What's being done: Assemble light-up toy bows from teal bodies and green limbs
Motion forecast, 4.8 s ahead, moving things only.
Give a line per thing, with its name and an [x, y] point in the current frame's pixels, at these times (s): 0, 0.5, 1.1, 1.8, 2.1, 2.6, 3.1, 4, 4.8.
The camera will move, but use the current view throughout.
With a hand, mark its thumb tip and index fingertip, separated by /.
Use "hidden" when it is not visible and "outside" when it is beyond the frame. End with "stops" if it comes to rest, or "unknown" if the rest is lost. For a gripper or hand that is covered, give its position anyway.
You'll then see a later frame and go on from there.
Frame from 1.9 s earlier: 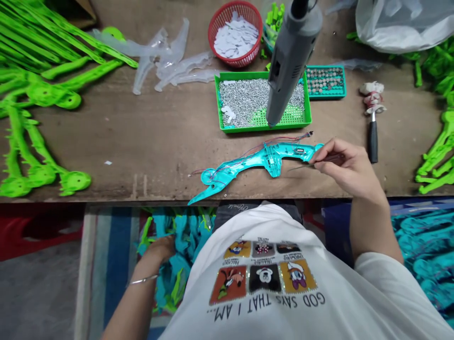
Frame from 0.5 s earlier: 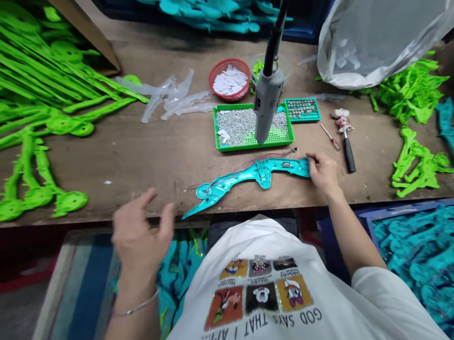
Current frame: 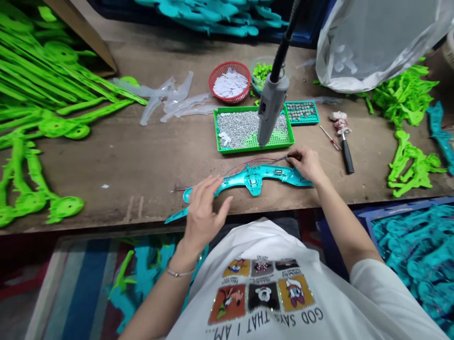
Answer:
teal toy bow body: [253, 178] [248, 177] [248, 179] [241, 182] [241, 178] [240, 182] [244, 178] [240, 180] [247, 182]
thin red and blue LED wire harness: [262, 159] [252, 165] [246, 170] [236, 171] [239, 168] [227, 170] [244, 166] [238, 167] [223, 161]
left hand: [229, 198]/[225, 179] [280, 168]/[281, 167] [280, 178]/[280, 178] [189, 205]/[178, 197] [201, 211]/[183, 199] [210, 193]/[208, 195] [104, 283]/[61, 320] [196, 197]/[189, 190] [230, 188]/[221, 171]
right hand: [290, 158]/[287, 156] [283, 169]/[284, 163] [284, 179]/[282, 173] [234, 180]/[228, 178] [206, 186]/[200, 188] [224, 172]/[216, 175] [211, 186]/[208, 187] [202, 184]/[197, 187] [221, 159]/[222, 158]

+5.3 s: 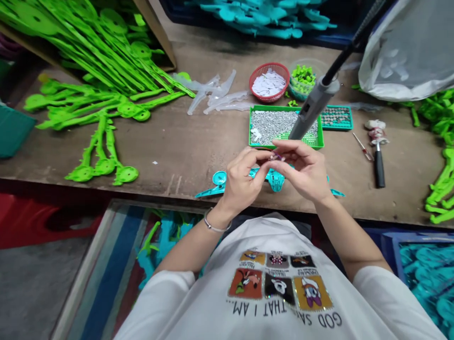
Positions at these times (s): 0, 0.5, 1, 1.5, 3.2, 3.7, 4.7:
thin red and blue LED wire harness: [278, 158] [323, 161] [316, 163] [319, 166] [321, 185] [319, 174] [302, 173]
left hand: [273, 162]/[273, 159] [234, 145]/[226, 142] [199, 156]/[192, 153] [306, 232]/[307, 230] [291, 191]/[286, 191] [291, 190]/[284, 194] [266, 190]/[262, 191]
right hand: [274, 162]/[272, 147] outside [434, 173]/[431, 168] [445, 166]/outside [386, 178]/[451, 165] [285, 198]/[280, 178] [297, 167]/[297, 170]

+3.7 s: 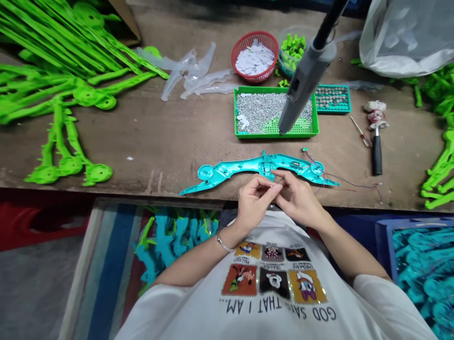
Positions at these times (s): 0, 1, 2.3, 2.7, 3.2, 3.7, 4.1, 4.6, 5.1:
thin red and blue LED wire harness: [312, 165] [294, 164] [302, 158] stops
left hand: [281, 184]/[275, 188] [255, 185]/[252, 184] [259, 173]/[258, 170] [257, 168]/[257, 171] [247, 168]/[246, 169] [242, 171]/[242, 171] [240, 174]/[241, 173] stops
right hand: [276, 192]/[270, 171] [289, 158]/[289, 160] [278, 164]/[276, 169] [279, 166]/[274, 166] [279, 168]/[274, 164] [274, 171]/[273, 173] [275, 164]/[273, 151] [272, 171]/[268, 161] [272, 168]/[269, 161]

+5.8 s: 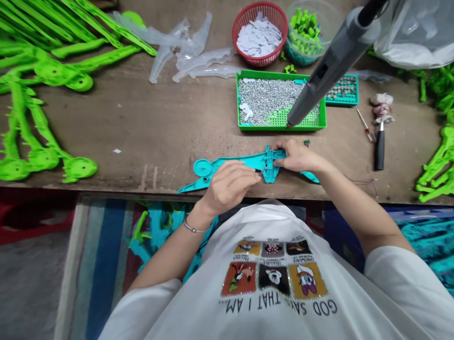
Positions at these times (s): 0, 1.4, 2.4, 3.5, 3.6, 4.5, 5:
teal toy bow body: [269, 163] [272, 166] [294, 159] [288, 157] [289, 157] [288, 156] [291, 160]
thin red and blue LED wire harness: [308, 152] [297, 154] [308, 157] [303, 156] [304, 157] [304, 159] [307, 160]
green bow limb with round end: [32, 133] [32, 133] [32, 133] [32, 133] [10, 126] [163, 127] [194, 144]
right hand: [276, 163]/[272, 155] [303, 150]/[296, 152] [315, 157]/[306, 156] [281, 144]/[278, 139] [280, 144]/[278, 139] [277, 148]/[273, 144] [280, 154]/[276, 151]

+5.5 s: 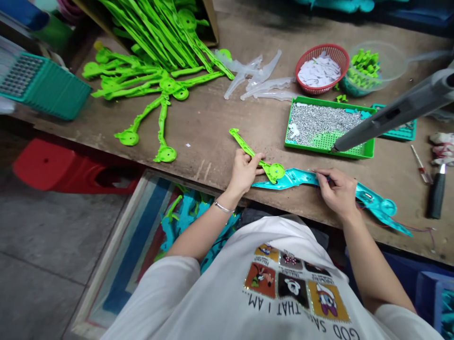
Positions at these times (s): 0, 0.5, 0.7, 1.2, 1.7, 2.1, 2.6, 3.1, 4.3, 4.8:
green bow limb with round end: [254, 156] [256, 162] [256, 164] [256, 166] [253, 167] [251, 166] [251, 166] [254, 168] stops
left hand: [264, 151]/[251, 154] [264, 163]/[248, 155] [264, 166]/[249, 153] [279, 212]/[272, 170] [263, 178]/[263, 177] [258, 175]/[256, 178] [258, 176]/[256, 178] [247, 173]/[245, 160] [264, 173]/[257, 163] [264, 172]/[257, 163]
right hand: [319, 176]/[314, 172] [319, 180]/[314, 177] [320, 180]/[313, 177] [285, 171]/[279, 172] [270, 172]/[265, 169] [260, 167]/[266, 174] [256, 172]/[263, 176] [263, 168]/[266, 172] [264, 172]/[268, 177] [267, 173]/[264, 174]

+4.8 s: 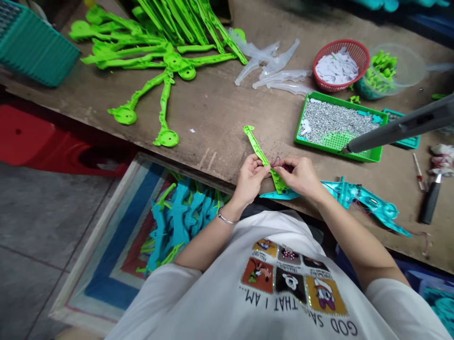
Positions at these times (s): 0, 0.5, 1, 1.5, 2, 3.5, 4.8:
thin red and blue LED wire harness: [358, 191] [357, 191] [357, 191] [357, 190] [357, 190] [350, 190] [350, 188]
left hand: [273, 166]/[265, 157] [273, 168]/[266, 158] [272, 168]/[264, 155] [273, 169]/[262, 155] [270, 155]/[262, 151] [268, 153]/[263, 154] [266, 153]/[258, 151]
right hand: [276, 168]/[272, 168] [276, 173]/[266, 167] [279, 170]/[270, 156] [264, 155]/[251, 150] [266, 152]/[255, 149] [261, 146]/[253, 140] [260, 156]/[248, 143]

